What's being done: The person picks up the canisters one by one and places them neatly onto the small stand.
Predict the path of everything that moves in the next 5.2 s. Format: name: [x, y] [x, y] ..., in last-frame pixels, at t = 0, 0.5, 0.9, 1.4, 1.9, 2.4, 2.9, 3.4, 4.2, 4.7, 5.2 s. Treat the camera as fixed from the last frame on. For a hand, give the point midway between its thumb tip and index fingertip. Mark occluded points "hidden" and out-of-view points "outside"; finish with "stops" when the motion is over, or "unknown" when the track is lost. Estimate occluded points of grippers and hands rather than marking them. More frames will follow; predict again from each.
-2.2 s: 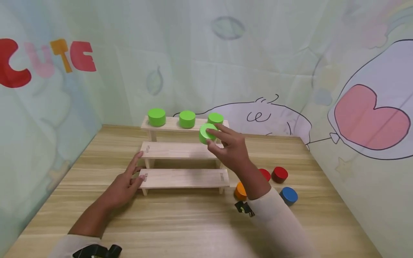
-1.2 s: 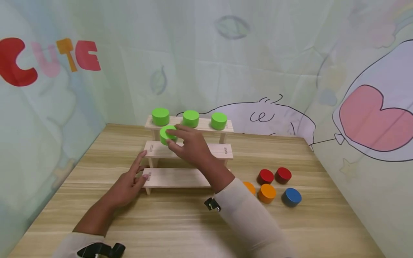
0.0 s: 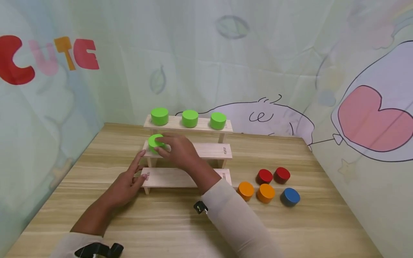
right hand: [149, 144] [148, 144] [155, 144] [169, 151] [191, 154] [219, 147] [237, 151] [251, 163] [258, 174] stops

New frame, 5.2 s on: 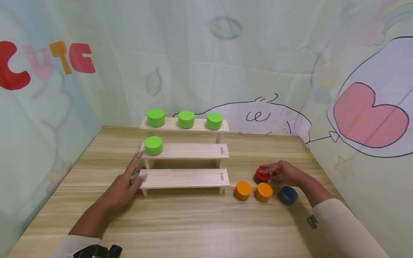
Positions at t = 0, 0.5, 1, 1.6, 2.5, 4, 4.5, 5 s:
red round canister: [262, 176] [261, 175] [260, 173] [258, 159] [250, 142] [199, 136] [191, 139] [187, 142]
right hand: [255, 176] [255, 176] [253, 173] [250, 160] [242, 143] [191, 137] [185, 138] [179, 142]

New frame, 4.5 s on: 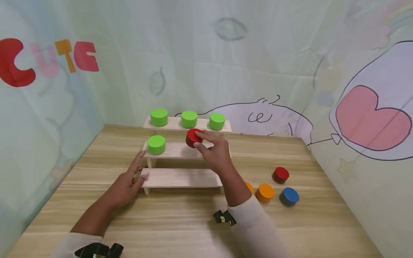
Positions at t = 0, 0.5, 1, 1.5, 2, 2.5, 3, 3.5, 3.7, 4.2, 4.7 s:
red round canister: [194, 138] [189, 141] [189, 145] stops
right hand: [188, 138] [182, 141] [181, 144] [181, 145] [183, 144] [198, 138] [216, 134] [239, 139] [249, 143] [269, 157] [271, 170]

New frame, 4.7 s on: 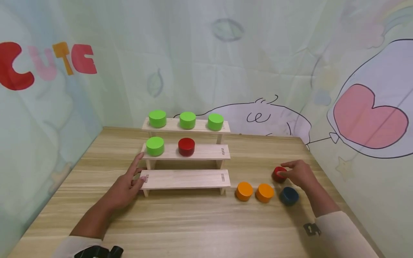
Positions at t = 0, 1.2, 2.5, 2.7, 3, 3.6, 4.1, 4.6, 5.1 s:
red round canister: [279, 174] [280, 174] [275, 147] [273, 145] [272, 141] [250, 138] [235, 139] [228, 141] [220, 144]
right hand: [270, 169] [270, 172] [266, 145] [264, 143] [263, 139] [242, 136] [227, 137] [220, 139] [211, 143]

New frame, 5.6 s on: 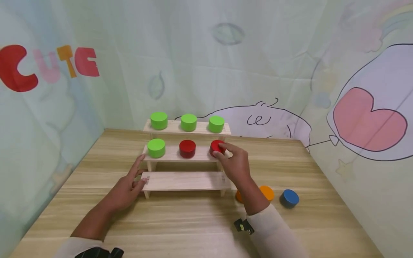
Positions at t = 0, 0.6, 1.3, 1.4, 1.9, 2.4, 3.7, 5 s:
orange round canister: [240, 196] [240, 196] [240, 196] [240, 196] [240, 196] [240, 196] [246, 192] [250, 169]
right hand: [208, 147] [206, 149] [217, 149] [218, 152] [229, 173] [233, 181] [235, 193] [240, 170]

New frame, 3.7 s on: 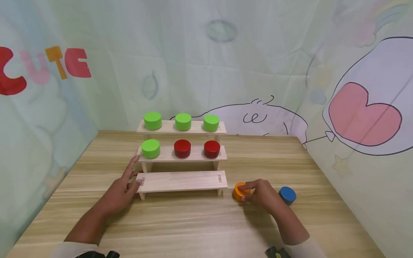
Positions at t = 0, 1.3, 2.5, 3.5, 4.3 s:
orange round canister: [241, 191] [245, 168] [206, 147] [153, 168] [149, 177]
right hand: [232, 192] [236, 169] [200, 150] [146, 169] [141, 179]

